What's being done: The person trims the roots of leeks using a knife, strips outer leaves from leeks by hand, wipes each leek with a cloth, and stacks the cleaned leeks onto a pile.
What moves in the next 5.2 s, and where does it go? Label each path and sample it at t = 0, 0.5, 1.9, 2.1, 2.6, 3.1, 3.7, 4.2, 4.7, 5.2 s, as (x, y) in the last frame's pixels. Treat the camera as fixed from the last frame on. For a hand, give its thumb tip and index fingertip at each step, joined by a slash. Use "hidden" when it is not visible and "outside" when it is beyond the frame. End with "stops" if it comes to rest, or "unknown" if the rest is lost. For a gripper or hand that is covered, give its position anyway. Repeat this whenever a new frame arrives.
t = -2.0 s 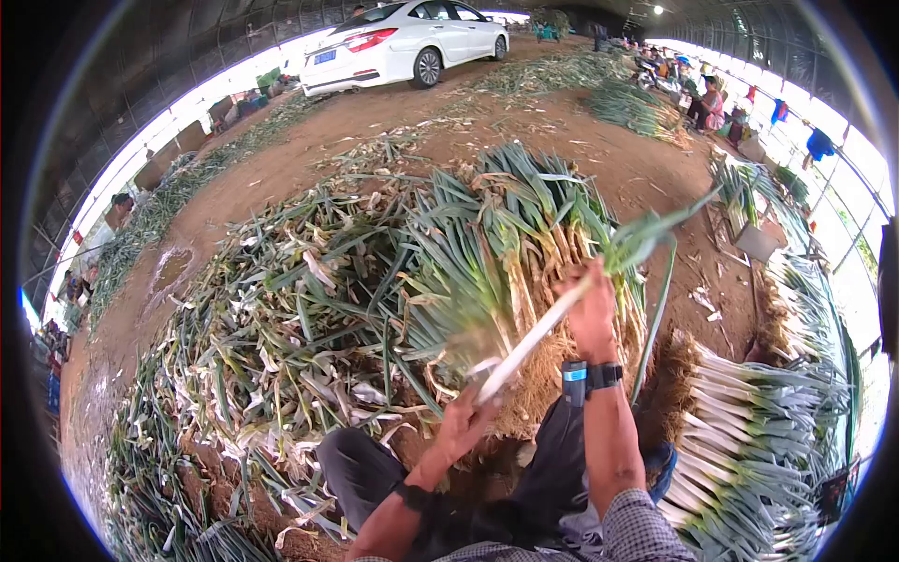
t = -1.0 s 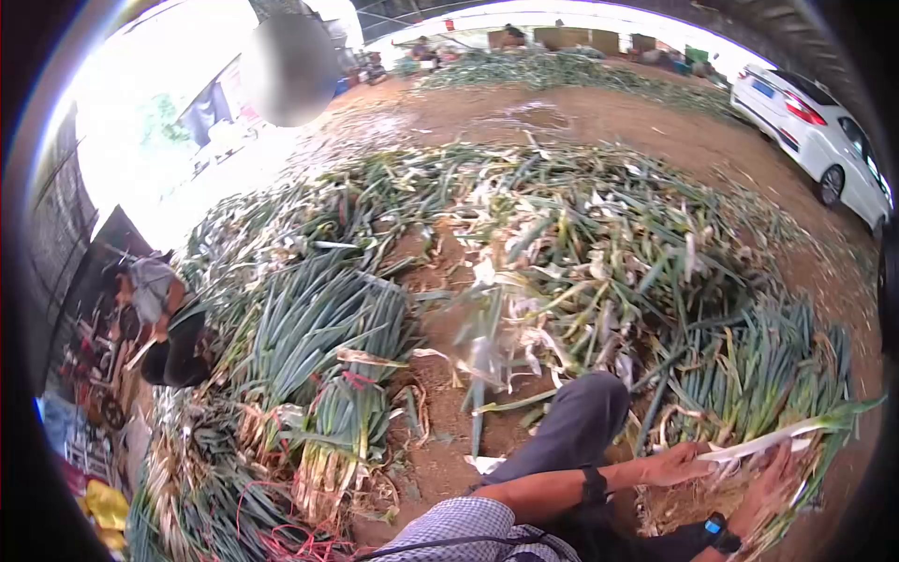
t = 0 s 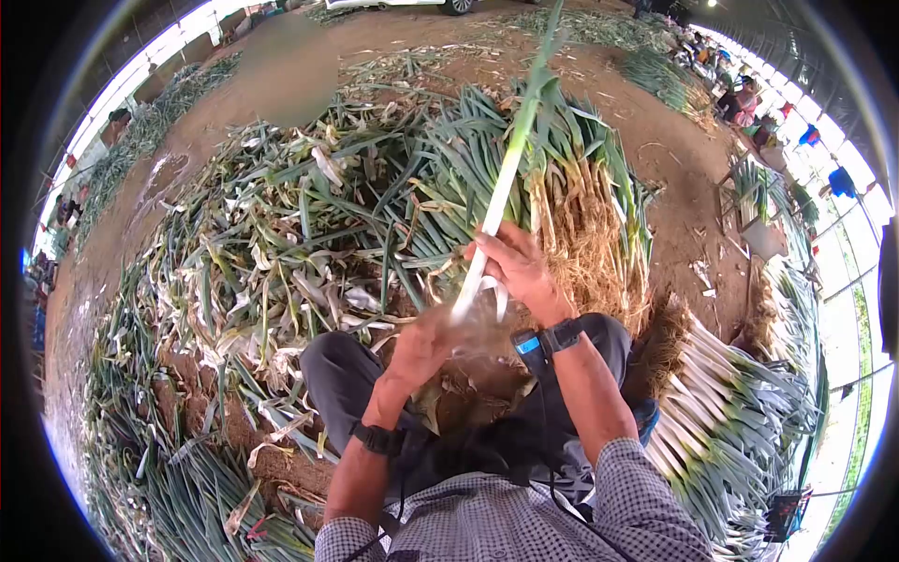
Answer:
long slender leek: (506, 183) (555, 191) (631, 202) (602, 193) (600, 189) (601, 215) (702, 294) (794, 531) hidden hidden
left hand: (467, 333)/(456, 316) (478, 296)/(463, 290) (403, 275)/(392, 272) (470, 251)/(458, 226) (506, 267)/(502, 265) (431, 237)/(433, 250) (580, 313)/(593, 295) (589, 307)/(590, 294) (571, 275)/(566, 259) (479, 301)/(473, 291)
right hand: (482, 239)/(478, 241) (498, 245)/(497, 245) (590, 204)/(583, 206) (553, 210)/(553, 215) (554, 221)/(552, 223) (563, 228)/(559, 221) (660, 302)/(664, 298) (782, 535)/(783, 529) (597, 498)/(592, 500) (587, 431)/(589, 432)

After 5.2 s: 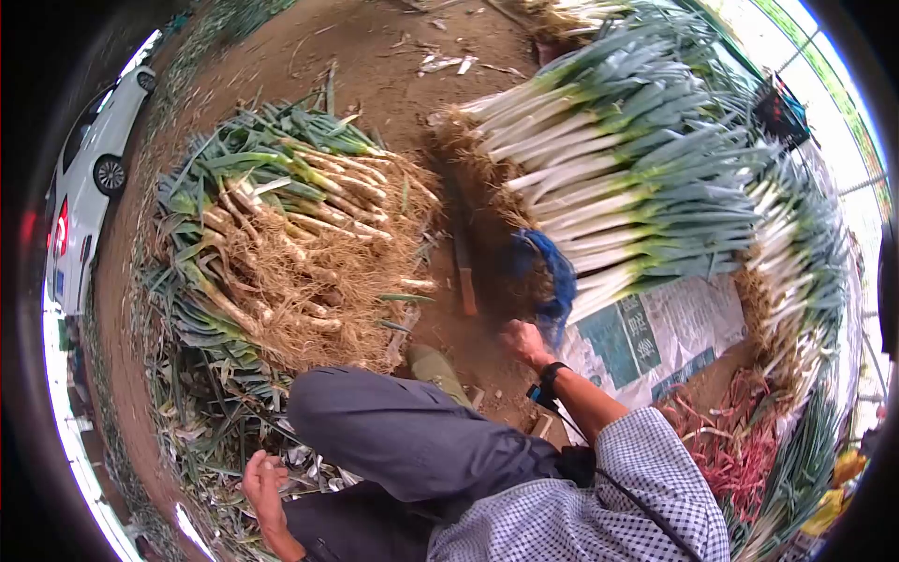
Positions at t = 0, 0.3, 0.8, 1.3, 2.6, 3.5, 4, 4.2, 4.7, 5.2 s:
long knife with wooden handle: (464, 267) (458, 253) (468, 262) (718, 360) (724, 320) (730, 320) (750, 315) (731, 324) (738, 312) (776, 317)
left hand: (265, 462)/(262, 451) (271, 450)/(269, 442) (285, 384)/(288, 375) (305, 372)/(304, 363) (291, 411)/(291, 399) (297, 416)/(298, 409) stops
right hand: (500, 336)/(507, 330) (459, 296)/(475, 291) (483, 311)/(491, 313) (678, 403)/(681, 400) (691, 347)/(689, 349) (699, 345)/(697, 346) (718, 337)/(715, 340) (697, 348)/(696, 349) (710, 337)/(708, 339) (744, 335)/(742, 338)

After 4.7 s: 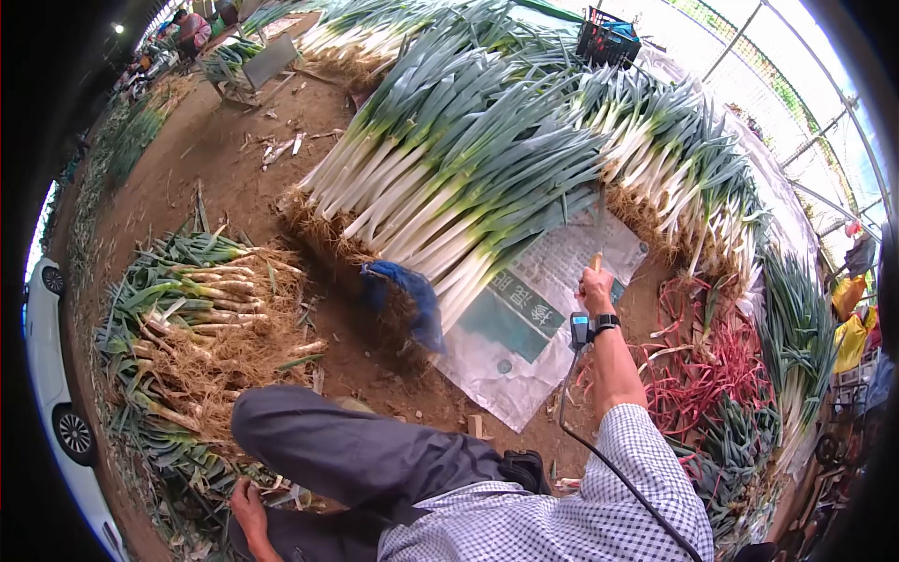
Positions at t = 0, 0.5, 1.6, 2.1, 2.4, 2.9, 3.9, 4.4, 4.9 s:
long knife with wooden handle: (600, 232) (643, 213) (607, 237) (601, 245) (609, 235) (609, 232) (615, 237) (612, 238) (623, 225)
right hand: (585, 270)/(584, 272) (619, 248)/(619, 253) (591, 273)/(591, 276) (586, 282)/(585, 285) (593, 275)/(592, 278) (593, 272)/(592, 275) (608, 274)/(607, 282) (607, 273)/(607, 282) (620, 252)/(621, 267)

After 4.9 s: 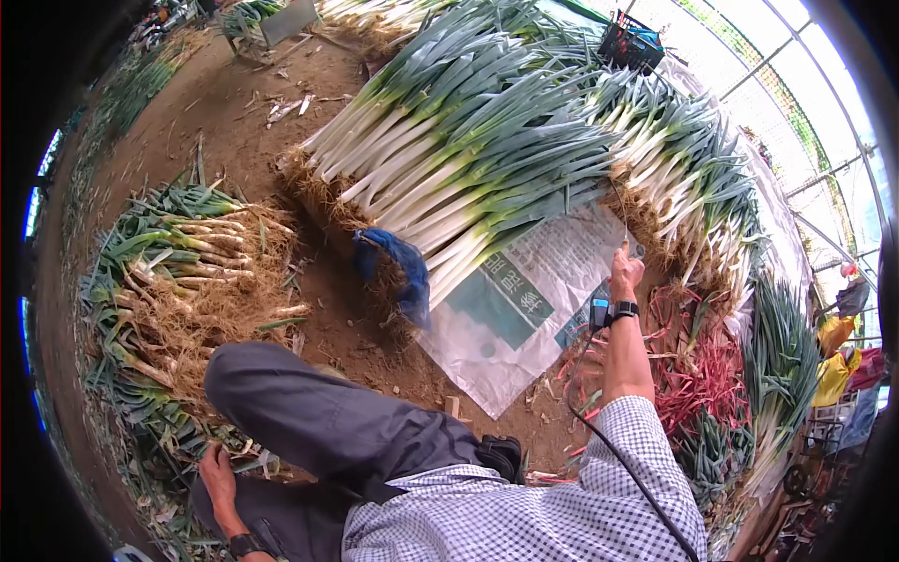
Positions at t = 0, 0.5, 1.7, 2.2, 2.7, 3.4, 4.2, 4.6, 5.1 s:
long knife with wooden handle: (625, 223) (564, 339) (338, 248) hidden hidden hidden hidden hidden hidden
thick leek with fanned leaves: hidden hidden hidden hidden (140, 378) hidden (153, 448) (175, 463) (159, 444)
left hand: (220, 453)/(219, 445) (215, 457)/(216, 450) (223, 512)/(222, 505) (201, 480)/(200, 471) (245, 445)/(248, 437) (212, 469)/(215, 458) (210, 472)/(213, 465) (222, 493)/(230, 486) (214, 493)/(214, 480)
right hand: (619, 250)/(617, 265) (548, 369)/(556, 371) (361, 289)/(370, 288) (226, 250)/(233, 254) (162, 391)/(158, 368) (68, 414)/(75, 408) (160, 448)/(167, 444) (175, 449)/(184, 445) (154, 408)/(148, 392)

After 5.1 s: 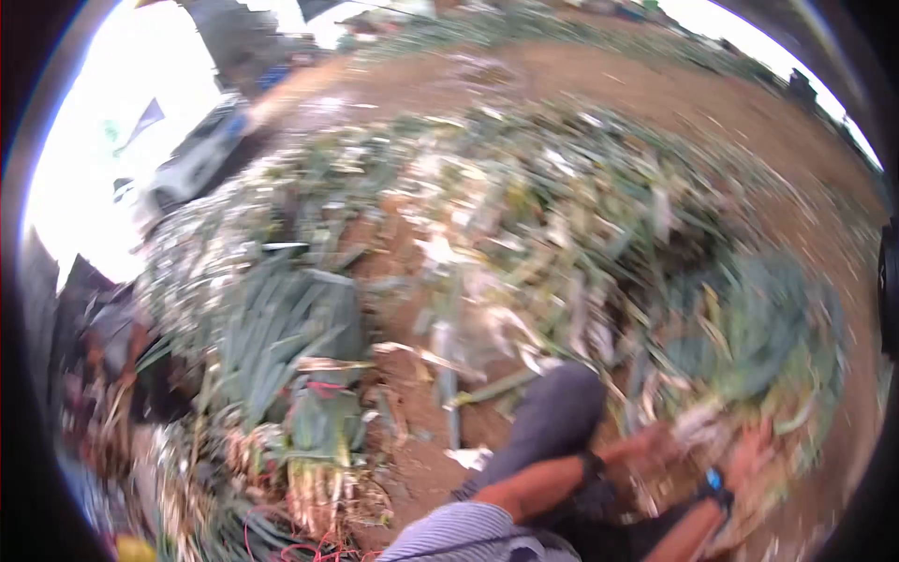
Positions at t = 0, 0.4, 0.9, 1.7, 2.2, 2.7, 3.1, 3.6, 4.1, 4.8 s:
thick leek with fanned leaves: (744, 410) (732, 398) (763, 424) (766, 417) (760, 419) (794, 439) (772, 413) (764, 408) (763, 412) (780, 443)
outer leek leaf with white sheath: hidden hidden hidden hidden hidden hidden hidden hidden (756, 396) (588, 312)
left hand: (681, 443)/(682, 437) (679, 450)/(674, 452) (671, 476)/(681, 456) (754, 413)/(750, 426) (734, 424)/(729, 416) (625, 340)/(611, 324) (761, 428)/(761, 411) (754, 403)/(744, 412) (762, 393)/(767, 399) (628, 251)/(627, 249)
right hand: (757, 433)/(766, 426) (792, 346)/(787, 337) (788, 414)/(782, 410) (788, 415)/(780, 406) (780, 407)/(771, 403) (813, 437)/(805, 423) (798, 410)/(784, 394) (784, 415)/(779, 398) (761, 407)/(768, 400) (805, 432)/(802, 433)

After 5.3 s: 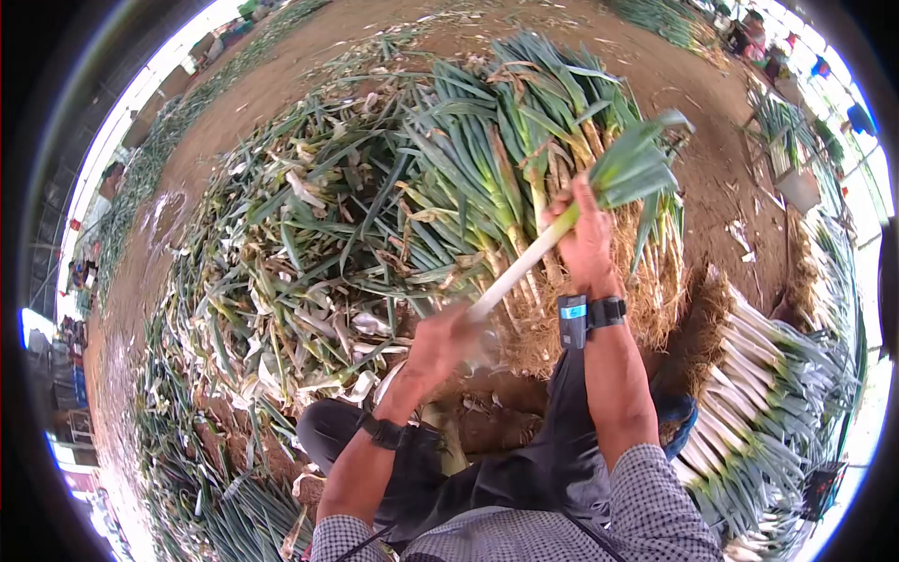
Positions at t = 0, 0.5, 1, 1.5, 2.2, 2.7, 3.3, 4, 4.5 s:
thick leek with fanned leaves: (569, 219) (569, 224) (563, 231) (575, 226) (559, 235) (559, 238) (546, 243) (536, 245) (544, 231)
left hand: (483, 331)/(473, 308) (518, 337)/(521, 326) (454, 341)/(438, 350) (310, 395)/(311, 391) (482, 361)/(480, 354) (489, 363)/(484, 351) (487, 356)/(480, 355) (475, 377)/(480, 367) (471, 360)/(473, 344)
right hand: (582, 179)/(574, 189) (572, 187)/(562, 192) (571, 188)/(568, 198) (579, 189)/(575, 201) (562, 189)/(562, 204) (564, 188)/(562, 198) (546, 193)/(548, 205) (528, 202)/(523, 207) (525, 201)/(530, 204)

